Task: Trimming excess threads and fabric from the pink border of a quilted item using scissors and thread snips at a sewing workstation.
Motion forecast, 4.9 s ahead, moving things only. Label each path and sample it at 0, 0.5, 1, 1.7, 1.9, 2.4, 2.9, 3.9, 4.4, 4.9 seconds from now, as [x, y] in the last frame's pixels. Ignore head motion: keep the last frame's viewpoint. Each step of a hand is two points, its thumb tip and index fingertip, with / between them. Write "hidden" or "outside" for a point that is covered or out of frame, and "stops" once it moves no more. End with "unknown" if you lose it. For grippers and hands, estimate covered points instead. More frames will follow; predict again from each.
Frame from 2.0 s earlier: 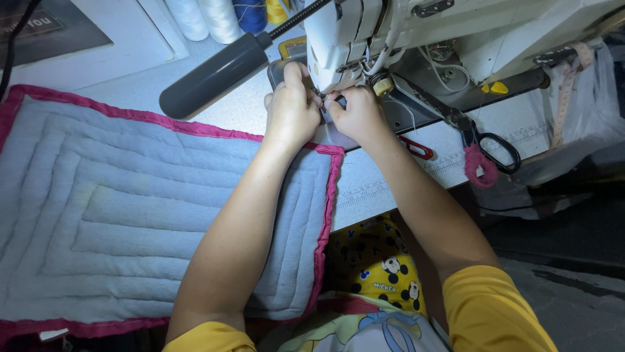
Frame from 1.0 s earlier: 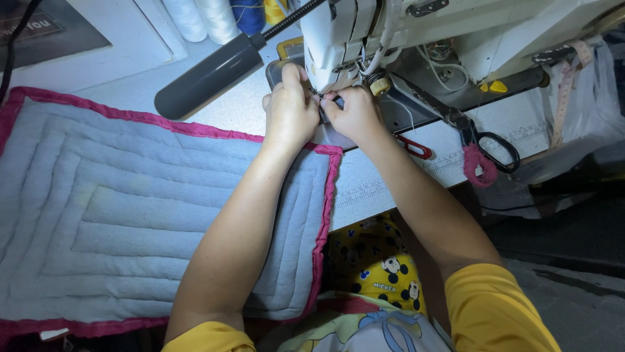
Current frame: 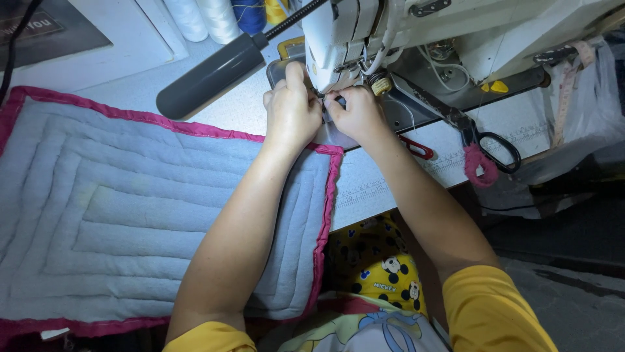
left hand: [309, 106]/[305, 80] [310, 105]/[304, 79] [301, 111]/[307, 85] [297, 113]/[311, 109] [301, 121]/[318, 113] [300, 125]/[308, 113] [312, 130]/[327, 106] [290, 104]/[303, 107] [256, 93]/[262, 92] [248, 314]/[227, 294]
right hand: [330, 98]/[333, 102] [330, 96]/[342, 105] [363, 89]/[371, 81] [429, 69]/[428, 71] [391, 77]/[393, 72] [390, 101]/[387, 98] [345, 138]/[328, 123] [343, 112]/[341, 95] outside unknown

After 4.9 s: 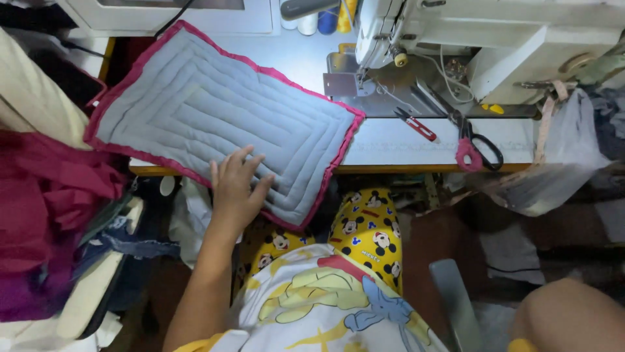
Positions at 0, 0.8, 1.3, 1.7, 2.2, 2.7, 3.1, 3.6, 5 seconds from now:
blue quilted mat with pink border: [227, 125] [232, 125] [238, 129] [229, 123] [226, 130] [227, 126] [227, 125] [254, 139] [259, 124]
left hand: [273, 174]/[264, 156] [269, 165]/[256, 144] [254, 121]/[230, 97] [267, 134]/[254, 108] [234, 125]/[211, 103] [237, 120]/[213, 102] [235, 122]/[211, 102] [267, 159]/[248, 134] [183, 112]/[166, 89]

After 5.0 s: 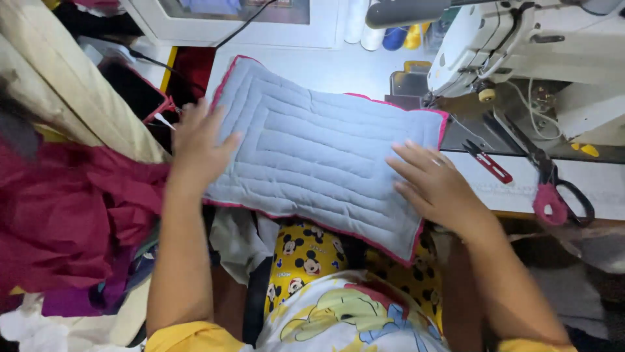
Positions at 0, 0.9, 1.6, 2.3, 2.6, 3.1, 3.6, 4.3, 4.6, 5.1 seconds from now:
red thread snips: [489, 163] [489, 163] [472, 158] [369, 140] [369, 139] [373, 139] [355, 151] [346, 150] [346, 147] [405, 152]
left hand: [242, 137]/[228, 112] [320, 127]/[321, 115] [332, 148]/[332, 151] [330, 150]/[337, 145] [329, 137]/[328, 144] [333, 145]/[332, 145] [326, 137]/[324, 146] [330, 136]/[326, 146] [326, 133]/[324, 142] [354, 162]/[352, 160]
right hand: [397, 187]/[386, 162] [448, 196]/[449, 175] [476, 157]/[470, 149] [358, 144]/[356, 136] [361, 143]/[359, 135] [365, 142]/[363, 132] [350, 157]/[350, 144] [344, 157]/[342, 146] [344, 155]/[344, 144] [401, 150]/[397, 142]

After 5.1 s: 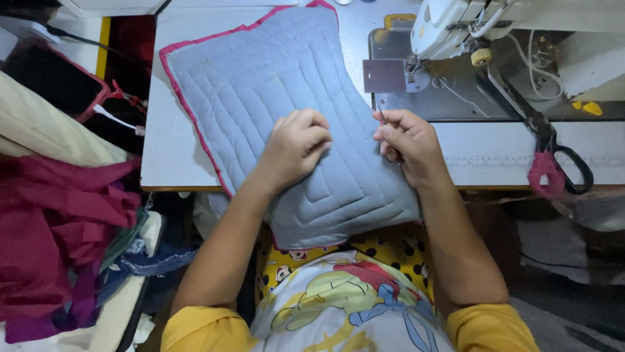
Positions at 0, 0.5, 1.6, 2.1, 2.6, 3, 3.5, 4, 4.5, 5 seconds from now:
blue quilted mat with pink border: [288, 127] [288, 127] [288, 127] [288, 127] [300, 151] [303, 163] [265, 162] [249, 97] [256, 90] [257, 89]
red thread snips: [387, 127] [383, 130] [449, 128] [449, 128] [449, 128] [449, 128] [449, 128] [449, 128] [429, 114] [386, 118]
left hand: [328, 144]/[325, 143] [338, 150]/[336, 156] [297, 202]/[294, 181] [231, 231]/[227, 218] [280, 246]/[276, 229] [304, 256]/[291, 229] [316, 252]/[311, 229] [336, 236]/[348, 225] [353, 148]/[354, 127] [354, 142]/[350, 141]
right hand: [381, 126]/[377, 115] [378, 131]/[376, 117] [561, 152]/[556, 135] outside [584, 170]/[579, 156] [345, 253]/[337, 227] [317, 180]/[301, 157] [378, 83]/[368, 71] [432, 116]/[429, 111] [372, 124]/[380, 108]

